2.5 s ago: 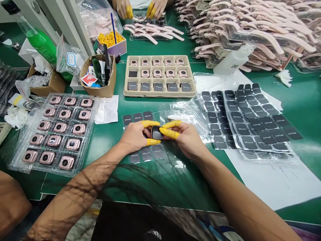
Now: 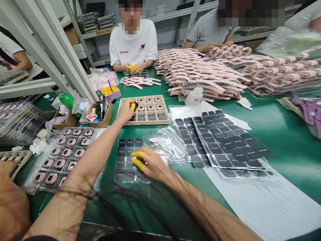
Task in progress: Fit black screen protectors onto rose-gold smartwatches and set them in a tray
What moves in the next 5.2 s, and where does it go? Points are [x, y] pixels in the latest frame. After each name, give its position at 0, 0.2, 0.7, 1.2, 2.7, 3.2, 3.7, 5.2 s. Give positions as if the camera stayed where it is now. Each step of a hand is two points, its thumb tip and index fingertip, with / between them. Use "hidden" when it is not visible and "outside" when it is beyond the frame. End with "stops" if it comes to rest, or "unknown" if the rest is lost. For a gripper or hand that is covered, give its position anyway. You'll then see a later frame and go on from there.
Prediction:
rose-gold smartwatch: [134, 106] [138, 144] [129, 155] hidden [120, 142] [127, 147] [134, 152] [133, 152]
left hand: [135, 107]/[136, 106] [139, 139]/[138, 139] [135, 157]/[135, 152] unknown
right hand: [134, 159]/[132, 155] [144, 150]/[141, 144] [143, 161]/[146, 162] [146, 147]/[144, 146] [137, 168]/[131, 160] [139, 162]/[133, 161] [145, 152]/[148, 152] [139, 160]/[134, 149]

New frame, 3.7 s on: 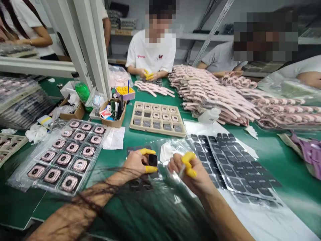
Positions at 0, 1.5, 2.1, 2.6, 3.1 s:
rose-gold smartwatch: [152, 160] [152, 161] [143, 144] hidden hidden
left hand: [157, 172]/[154, 156] [159, 173]/[156, 157] [157, 152]/[148, 138] [157, 113]/[155, 109] unknown
right hand: [175, 163]/[173, 164] [158, 170]/[153, 157] [150, 169]/[146, 154] [145, 175]/[141, 162] [151, 174]/[142, 161]

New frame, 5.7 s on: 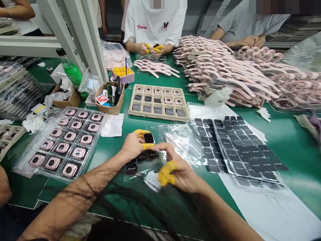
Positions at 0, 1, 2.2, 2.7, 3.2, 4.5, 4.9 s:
rose-gold smartwatch: [148, 138] [156, 148] hidden [158, 100] stops
rose-gold smartwatch: [168, 101] [168, 101] [168, 101] [172, 114] [164, 143] [156, 142] [156, 140]
small white wiping cloth: [173, 139] [173, 139] [173, 139] [173, 139] hidden [157, 143] [171, 140]
left hand: [156, 149]/[151, 135] [157, 157]/[159, 143] [169, 100]/[169, 98] [168, 120]/[166, 120] [165, 140]/[160, 143] [159, 153]/[157, 140] [161, 151]/[155, 138]
right hand: [156, 171]/[159, 174] [158, 144]/[160, 144] [146, 162]/[139, 151] unknown

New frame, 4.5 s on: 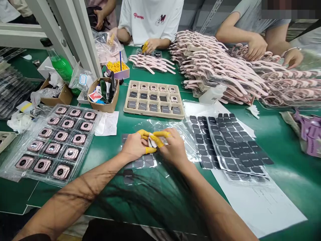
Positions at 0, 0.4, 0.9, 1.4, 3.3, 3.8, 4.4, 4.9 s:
rose-gold smartwatch: [151, 141] [152, 140] [146, 135] [153, 142] hidden [164, 99] stops
rose-gold smartwatch: [174, 99] [174, 99] [174, 99] [174, 99] hidden [156, 138] [151, 147] [150, 143]
small white wiping cloth: [152, 142] [167, 138] [165, 136] stops
black screen protector: hidden hidden hidden [161, 151] hidden [164, 99] stops
left hand: [155, 153]/[152, 139] [156, 151]/[151, 137] [156, 146]/[145, 132] [156, 154]/[153, 138] [174, 99]/[175, 100] [166, 143]/[161, 138] [160, 160]/[154, 142] [157, 154]/[151, 138]
right hand: [158, 140]/[156, 139] [161, 138]/[160, 137] [139, 164]/[131, 162] [163, 150]/[166, 149] [139, 158]/[138, 152] [163, 141]/[164, 133] [150, 147]/[154, 155] [169, 132]/[171, 128]

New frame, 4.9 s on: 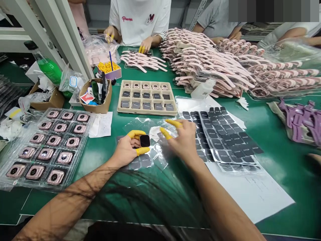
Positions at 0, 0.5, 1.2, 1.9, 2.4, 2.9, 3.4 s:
rose-gold smartwatch: [144, 141] [145, 141] [136, 134] [147, 146] stops
small white wiping cloth: [156, 133] [149, 145] [160, 131] stops
black screen protector: hidden hidden hidden [150, 141] [149, 147] stops
left hand: [151, 151]/[145, 136] [151, 155]/[147, 138] [144, 141]/[138, 131] [151, 158]/[149, 143] stops
right hand: [163, 129]/[165, 125] [150, 142]/[145, 142] [144, 155]/[141, 148] [154, 141]/[156, 140] [147, 146]/[151, 144] stops

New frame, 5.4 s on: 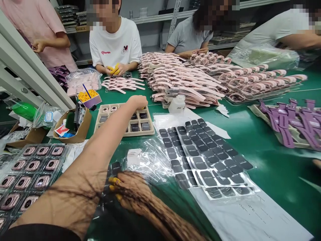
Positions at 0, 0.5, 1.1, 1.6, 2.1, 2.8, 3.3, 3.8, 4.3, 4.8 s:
rose-gold smartwatch: hidden [119, 162] [111, 184] [107, 177] [109, 179] [100, 168] [102, 169] [113, 183] [113, 183] [115, 179]
small white wiping cloth: [134, 157] [134, 157] [134, 157] [134, 157] [117, 180] [133, 159] stops
clear sheet of black screen protectors: [111, 187] [111, 187] [111, 187] [111, 187] [111, 187] [111, 187] [101, 195] [101, 203] stops
black screen protector: hidden hidden hidden hidden hidden hidden [102, 202] [118, 180] [118, 180] [120, 175]
left hand: [141, 108]/[144, 108] [125, 153]/[119, 146] [122, 195]/[121, 171] [119, 189]/[115, 168] [121, 189]/[118, 168] [113, 176]/[106, 160] [115, 178]/[108, 162] [123, 190]/[123, 170] [123, 192]/[124, 171] [124, 191]/[122, 169]

